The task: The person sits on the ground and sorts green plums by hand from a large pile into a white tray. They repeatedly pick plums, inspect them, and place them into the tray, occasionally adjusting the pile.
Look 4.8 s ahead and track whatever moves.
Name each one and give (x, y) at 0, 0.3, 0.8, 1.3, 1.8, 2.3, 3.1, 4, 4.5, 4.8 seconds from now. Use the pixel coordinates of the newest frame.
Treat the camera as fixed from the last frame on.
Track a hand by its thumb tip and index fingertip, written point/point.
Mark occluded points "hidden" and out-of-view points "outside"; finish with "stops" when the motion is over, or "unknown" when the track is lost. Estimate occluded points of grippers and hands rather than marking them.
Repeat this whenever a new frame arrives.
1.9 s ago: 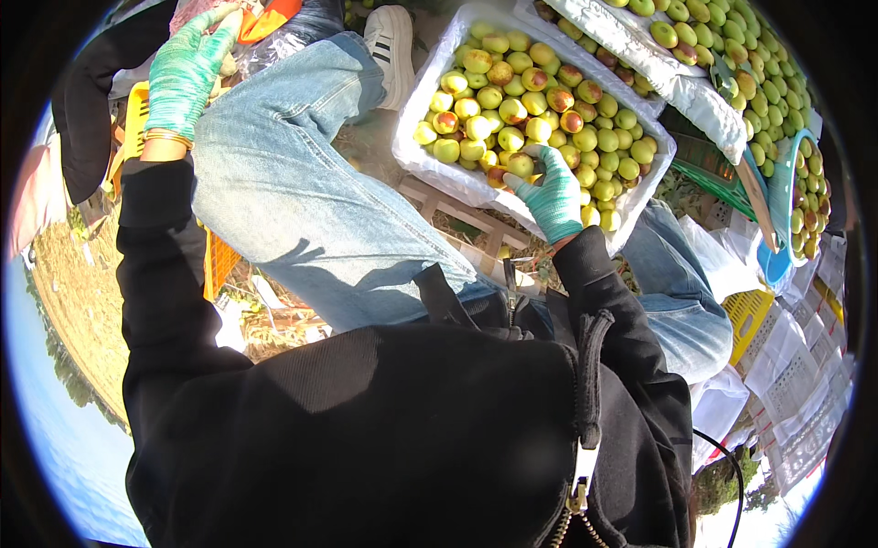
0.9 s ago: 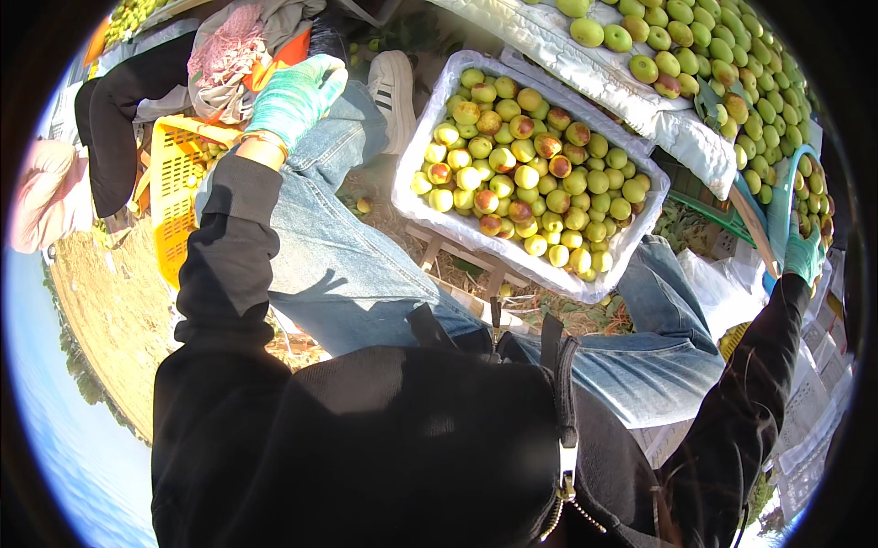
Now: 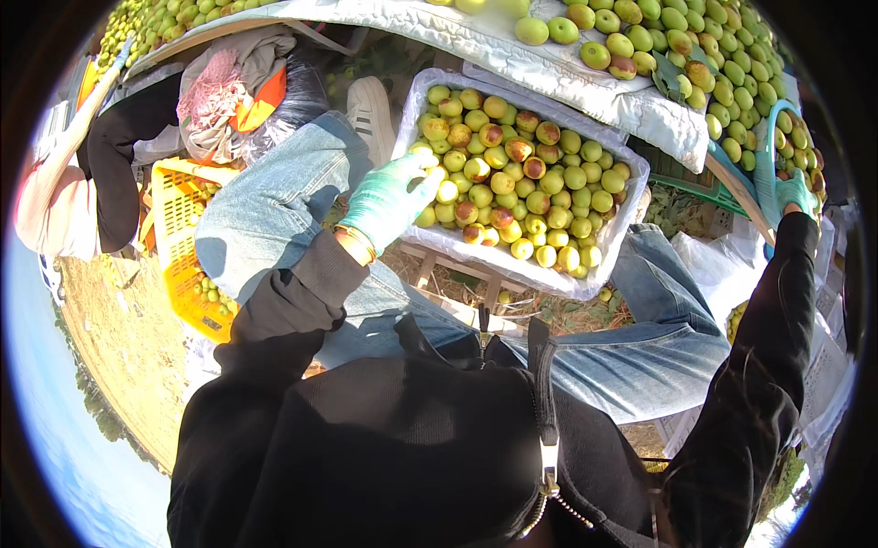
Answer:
dark red plum: hidden hidden hidden (797, 189) (589, 204) (583, 185) hidden hidden hidden hidden
red-blushed yellow plum: hidden hidden hidden hidden hidden (459, 246) (472, 213) (488, 230) (516, 261) (531, 191)
yellow-green plum: hidden hidden hidden hidden hidden (450, 279) (467, 249) (476, 261) (484, 284) (482, 255)
yellow plum: hidden hidden hidden hidden hidden (476, 266) (494, 233) hidden hidden hidden
left hand: (436, 183)/(432, 163) (453, 227)/(451, 206) (476, 155)/(479, 138) outside (574, 142)/(613, 173) (443, 214)/(480, 239) (450, 184)/(490, 203) (475, 204)/(502, 227) (511, 247)/(516, 253) (478, 216)/(496, 237)
right hand: (778, 176)/(791, 171) (778, 182)/(794, 182) (770, 180)/(784, 177) (790, 190)/(808, 184) (570, 227)/(601, 178) (569, 201)/(588, 172) (583, 161)/(593, 156) (564, 179)/(581, 157) (513, 277)/(524, 238) (526, 209)/(544, 184)

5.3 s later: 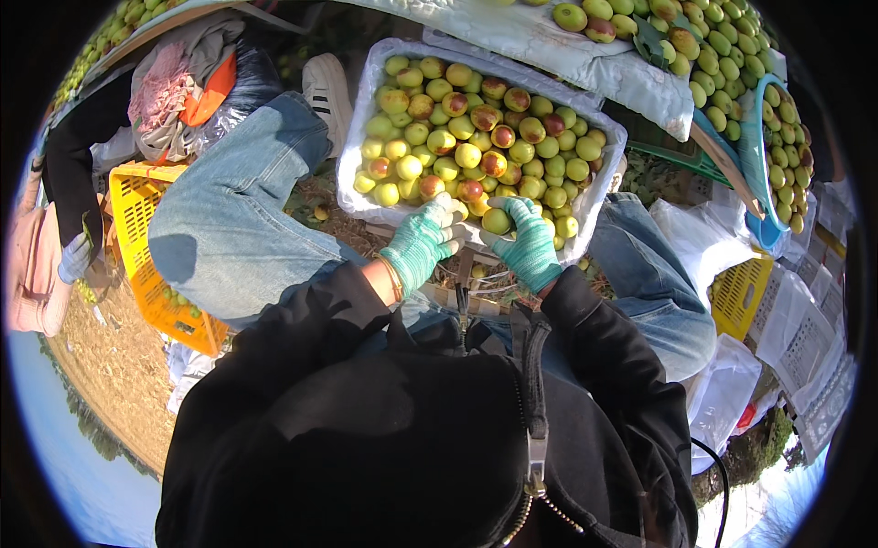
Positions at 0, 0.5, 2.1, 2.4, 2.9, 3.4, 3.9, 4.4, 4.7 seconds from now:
yellow-green plum: (497, 221) (507, 194) hidden hidden hidden hidden hidden hidden hidden
red-blushed yellow plum: hidden hidden hidden hidden (452, 223) (410, 227) (434, 223) (473, 252) (550, 197)
yellow-green plum: hidden hidden hidden hidden (546, 210) (502, 226) (511, 210) hidden hidden
left hand: (436, 191)/(457, 200) (416, 181)/(439, 186) (408, 195)/(425, 200) (416, 221)/(431, 213) (442, 193)/(463, 195) (412, 220)/(417, 204) (441, 220)/(448, 203) (466, 266)/(476, 238) (431, 217)/(450, 208)
right hand: (481, 238)/(490, 201) (503, 210)/(513, 184) (765, 116)/(765, 86) (783, 129)/(805, 124) (530, 233)/(536, 193) (494, 238)/(496, 208) (505, 227)/(518, 200) (467, 270)/(480, 234) (546, 212)/(559, 185)

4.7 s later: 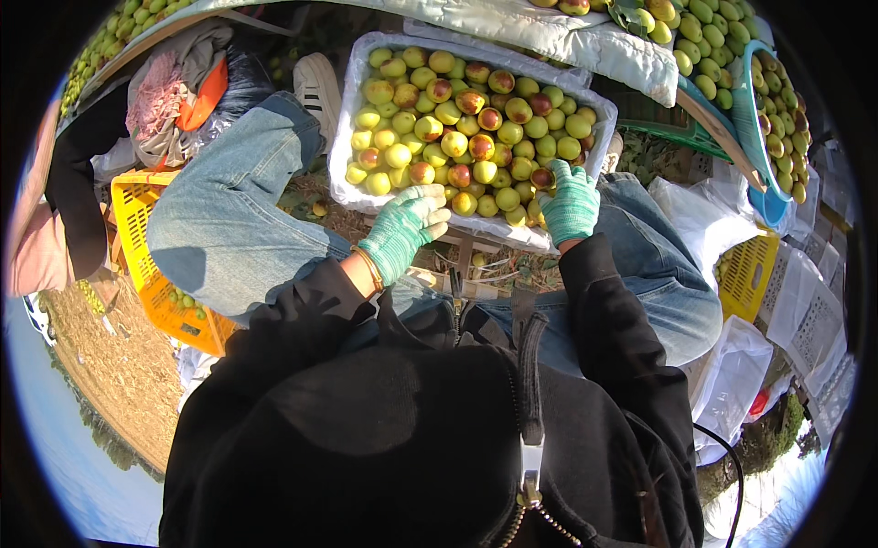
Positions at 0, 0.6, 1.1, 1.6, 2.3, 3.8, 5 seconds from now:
left hand: (422, 203)/(442, 193) (416, 204)/(435, 194) (422, 197)/(430, 190) (426, 199)/(436, 189) (431, 190)/(449, 186) (416, 195)/(437, 191) outside
right hand: (541, 194)/(552, 166) (698, 137)/(726, 130) (745, 102)/(755, 108) (604, 144)/(583, 130) (575, 176)/(577, 155) (576, 118)/(581, 106) (592, 4)/outside

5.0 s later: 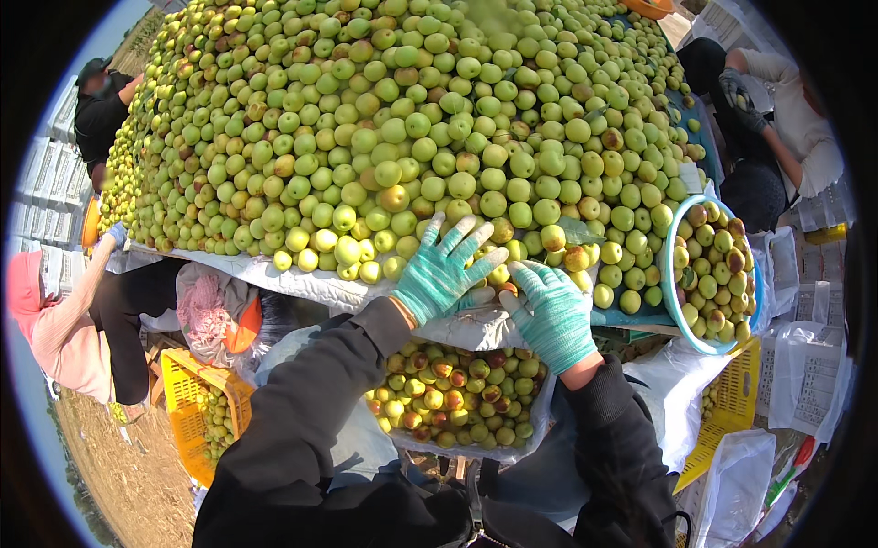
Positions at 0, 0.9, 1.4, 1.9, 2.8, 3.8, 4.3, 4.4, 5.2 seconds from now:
yellowish plum: hidden hidden hidden hidden (527, 76) (266, 194) hidden hidden hidden
left hand: (489, 274)/(499, 242) (506, 112)/(494, 110) (559, 123)/(551, 102) (473, 26)/(469, 6) (519, 92)/(531, 67) (279, 213)/(254, 191) (168, 302)/(158, 301) (213, 201)/(207, 192) (372, 78)/(360, 72)
right hand: (511, 295)/(520, 267) (506, 295)/(510, 272) (497, 298)/(497, 268) (508, 292)/(507, 269) (507, 299)/(507, 273) (501, 287)/(501, 266) (489, 281)/(487, 264) (484, 282)/(483, 264) (482, 284)/(481, 266)

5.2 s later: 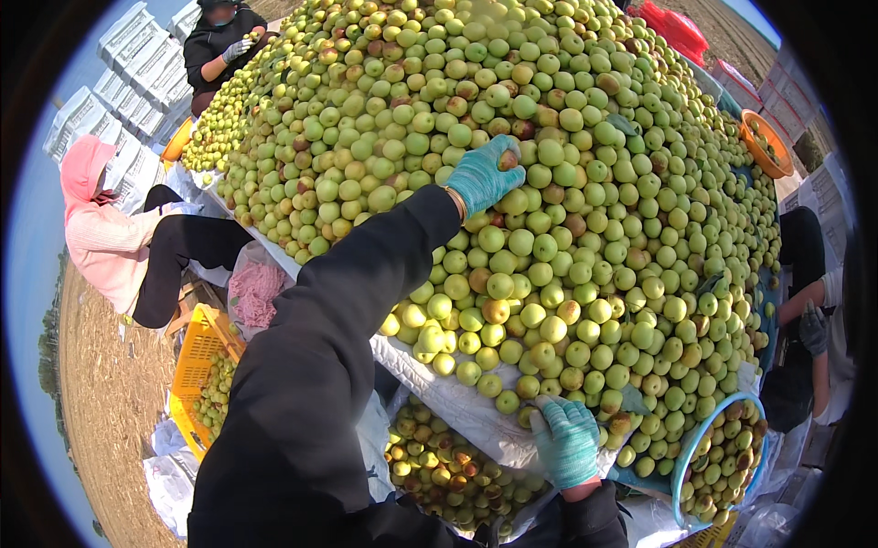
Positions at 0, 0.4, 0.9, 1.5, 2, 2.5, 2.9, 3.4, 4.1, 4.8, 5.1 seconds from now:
red and green plum: (508, 159) (460, 93) (524, 106) (678, 190) (619, 415) (598, 427) (599, 426) (574, 497) (545, 507) (505, 519) hidden
large green plum: hidden hidden hidden hidden (595, 400) (605, 395) (611, 391) (589, 458) hidden hidden hidden
yellow plum with brown patch: hidden hidden hidden hidden hidden hidden (594, 180) (459, 428) (429, 494) (422, 518) (426, 524)
left hand: (518, 167)/(507, 153) (474, 98)/(460, 82) (547, 106)/(531, 96) (680, 200)/(681, 174) (563, 169)/(563, 148) (603, 141)/(570, 115) (623, 155)/(612, 168) (458, 443)/(476, 425) (427, 507)/(440, 486) (417, 532)/(430, 514) (415, 535)/(433, 517)
right hand: (536, 416)/(543, 401) (552, 430)/(559, 414) (559, 449)/(567, 429) (566, 425)/(574, 409) (643, 394)/(619, 383) (618, 411)/(609, 375) (608, 407)/(617, 371) (574, 482)/(585, 447) (525, 504)/(543, 491) (490, 518)/(505, 508) (441, 536)/(457, 519)

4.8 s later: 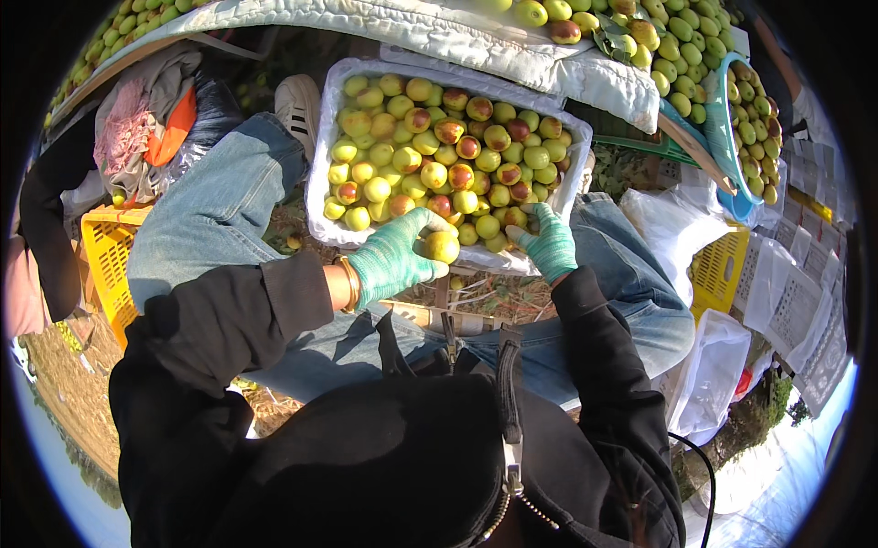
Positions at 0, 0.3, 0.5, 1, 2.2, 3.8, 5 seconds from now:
yellow plum with brown patch: (440, 247) (452, 250) (500, 238) hidden hidden hidden hidden
orange-red plum: hidden hidden hidden hidden hidden (468, 254) (556, 220)
left hand: (445, 272)/(447, 237) (445, 277)/(456, 234) (448, 284)/(462, 241) (445, 274)/(456, 255) (451, 264)/(459, 249) (462, 221)/(484, 248) (459, 221)/(471, 254)
right hand: (516, 228)/(527, 208) (481, 261)/(485, 229) (493, 245)/(510, 217) (579, 199)/(583, 183) (746, 104)/(761, 101) (563, 194)/(574, 167) (539, 227)/(555, 205)

